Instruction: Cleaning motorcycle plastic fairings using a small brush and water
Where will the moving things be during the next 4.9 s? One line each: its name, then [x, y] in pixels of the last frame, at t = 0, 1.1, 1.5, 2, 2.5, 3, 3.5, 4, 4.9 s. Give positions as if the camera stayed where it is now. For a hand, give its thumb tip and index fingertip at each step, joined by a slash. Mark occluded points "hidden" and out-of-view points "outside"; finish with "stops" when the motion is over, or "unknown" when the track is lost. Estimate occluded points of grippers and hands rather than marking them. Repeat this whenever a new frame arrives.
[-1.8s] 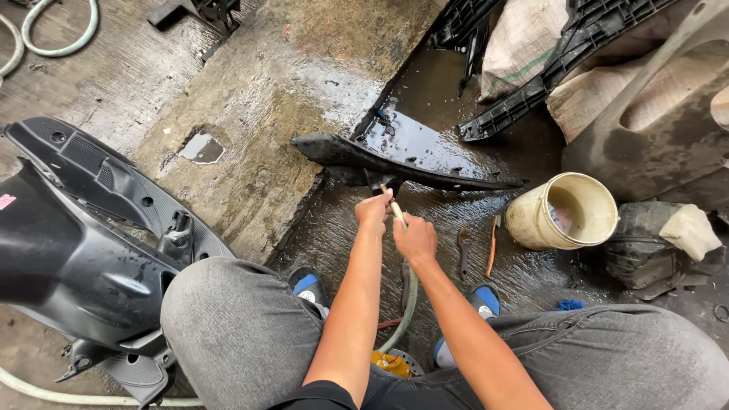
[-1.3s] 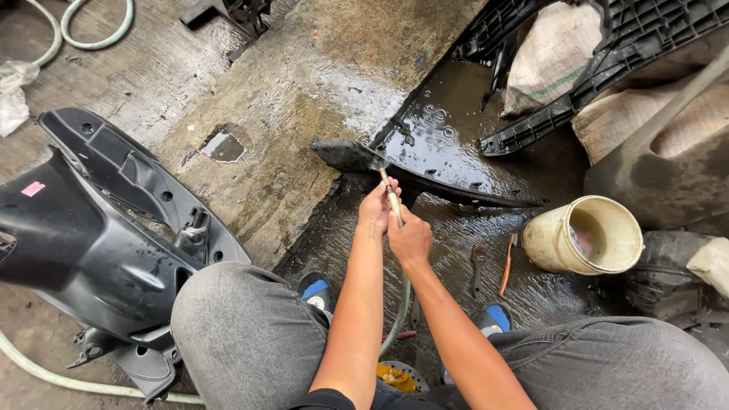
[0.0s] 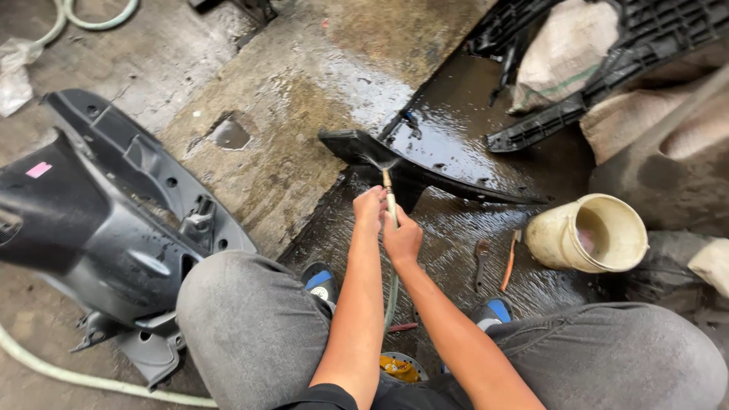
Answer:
pale green hose with brass nozzle: [394, 273] [435, 282] [444, 283] [445, 280] [439, 277] [421, 269] [415, 263] [409, 286] [421, 272]
left hand: [378, 188]/[378, 186] [387, 208]/[386, 207] [388, 209]/[387, 208] [389, 207]/[387, 206] [389, 206]/[388, 206] [388, 207]/[385, 207] [390, 207]/[387, 208] [406, 199]/[401, 201] [452, 198]/[444, 196]
right hand: [384, 215]/[389, 206] [473, 229]/[479, 232] [496, 228]/[500, 232] [490, 223]/[496, 226] [453, 217]/[458, 218] [430, 216]/[435, 218] [417, 210]/[420, 210] [408, 236]/[412, 233] [433, 225]/[438, 222]

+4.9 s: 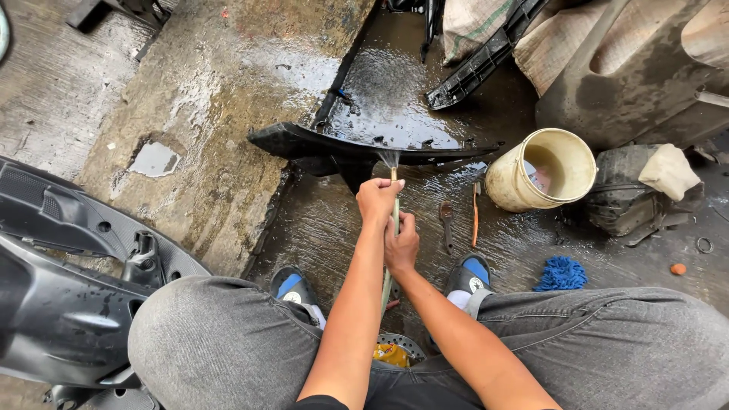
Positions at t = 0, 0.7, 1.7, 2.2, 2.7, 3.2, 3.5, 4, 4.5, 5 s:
pale green hose with brass nozzle: [388, 271] [404, 291] [415, 263] stops
long curved black plastic fairing: [364, 154] [364, 154] [364, 154] [364, 154] [348, 168] [344, 156] [341, 160] [335, 166] stops
orange toothbrush: [475, 215] [475, 215] [483, 188] [607, 139] [514, 169] [564, 125] [448, 139] [441, 150] [455, 148] [445, 151]
left hand: [401, 186]/[394, 185] [396, 207]/[396, 209] [434, 156]/[430, 151] [311, 92]/[308, 68] [354, 179]/[366, 152] [344, 172]/[345, 157] [348, 163]/[352, 157] [344, 169]/[347, 165] stops
right hand: [390, 219]/[394, 214] [399, 239]/[400, 236] [499, 197]/[484, 192] [630, 138]/[621, 140] [527, 182]/[522, 185] [588, 147]/[585, 145] [461, 166]/[458, 162] [446, 175]/[447, 175] [460, 173]/[459, 173] [453, 174]/[452, 174]

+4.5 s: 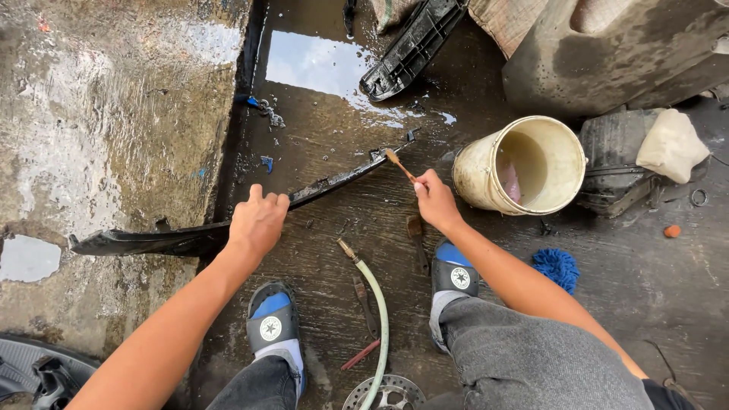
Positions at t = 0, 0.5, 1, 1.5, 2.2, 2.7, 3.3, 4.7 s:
orange toothbrush: [403, 169] [392, 174] [394, 163] [400, 167] [426, 146] [405, 162] [408, 167] [390, 164]
right hand: [416, 187]/[416, 184] [409, 189]/[407, 186] [414, 174]/[412, 171] [417, 183]/[416, 183] [432, 166]/[430, 167] [413, 182]/[412, 184] [421, 186]/[418, 190] [410, 172]/[408, 169]

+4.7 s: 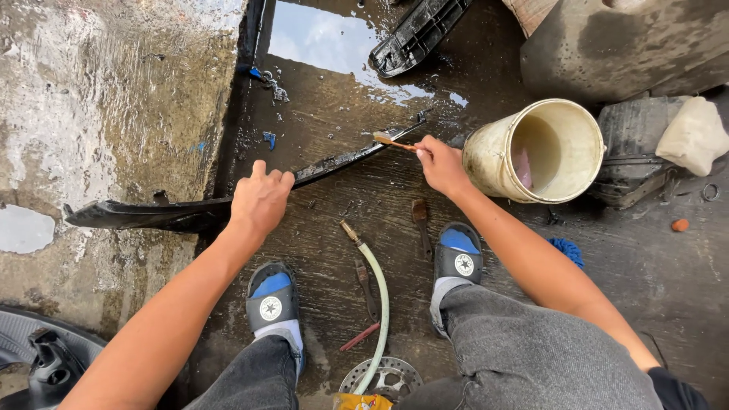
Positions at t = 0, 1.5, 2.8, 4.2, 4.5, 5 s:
long curved black plastic fairing: [262, 194] [259, 199] [281, 191] stops
orange toothbrush: [399, 145] [399, 155] [371, 157] [375, 156] [361, 167] [377, 162]
left hand: [274, 189]/[279, 186] [266, 207]/[252, 190] [300, 195]/[286, 186] stops
right hand: [418, 154]/[416, 151] [419, 167]/[416, 166] [395, 159]/[393, 158] [400, 164]/[403, 167] [388, 172]/[384, 174] [407, 166]/[406, 166]

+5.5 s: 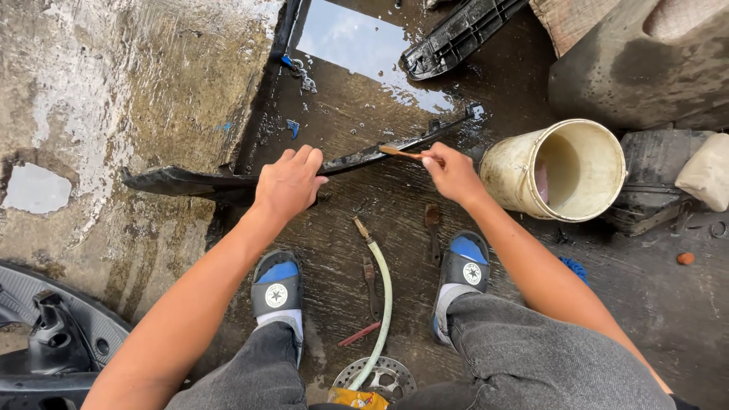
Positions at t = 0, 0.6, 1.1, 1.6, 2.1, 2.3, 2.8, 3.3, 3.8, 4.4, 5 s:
long curved black plastic fairing: [308, 174] [308, 174] [308, 174] [308, 172] [317, 158] [316, 154] [346, 157] [369, 167] [363, 170] [363, 170] [369, 168]
orange toothbrush: [407, 155] [399, 165] [383, 168] [385, 166] [592, 142] [589, 165] [551, 176] [429, 152] [395, 175] [379, 175] [422, 161]
left hand: [320, 180]/[310, 163] [319, 179]/[310, 162] [320, 179]/[309, 164] [319, 177]/[307, 160] [252, 142]/[238, 113] [239, 171]/[206, 115] [286, 174]/[268, 159] [328, 186]/[315, 175] stops
right hand: [426, 164]/[424, 160] [419, 175]/[416, 171] [405, 176]/[404, 175] [405, 177]/[402, 176] [630, 172]/[622, 158] [622, 184]/[617, 181] [569, 184]/[561, 178] [463, 167]/[455, 162] [422, 187]/[421, 183] [403, 183]/[406, 185] [442, 175]/[442, 174]

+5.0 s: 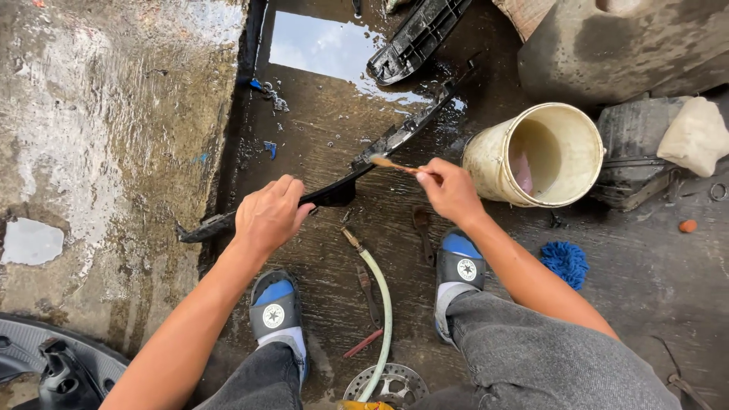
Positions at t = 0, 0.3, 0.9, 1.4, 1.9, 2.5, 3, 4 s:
orange toothbrush: [399, 167] [410, 159] [389, 165] [387, 159] [382, 162] [412, 154] [397, 157] [358, 197]
right hand: [421, 179]/[421, 177] [429, 173]/[431, 172] [411, 166]/[416, 166] [408, 155]/[411, 154] [400, 155]/[402, 152] [431, 158]/[434, 155] [413, 157]/[418, 156] [378, 193]/[381, 195]

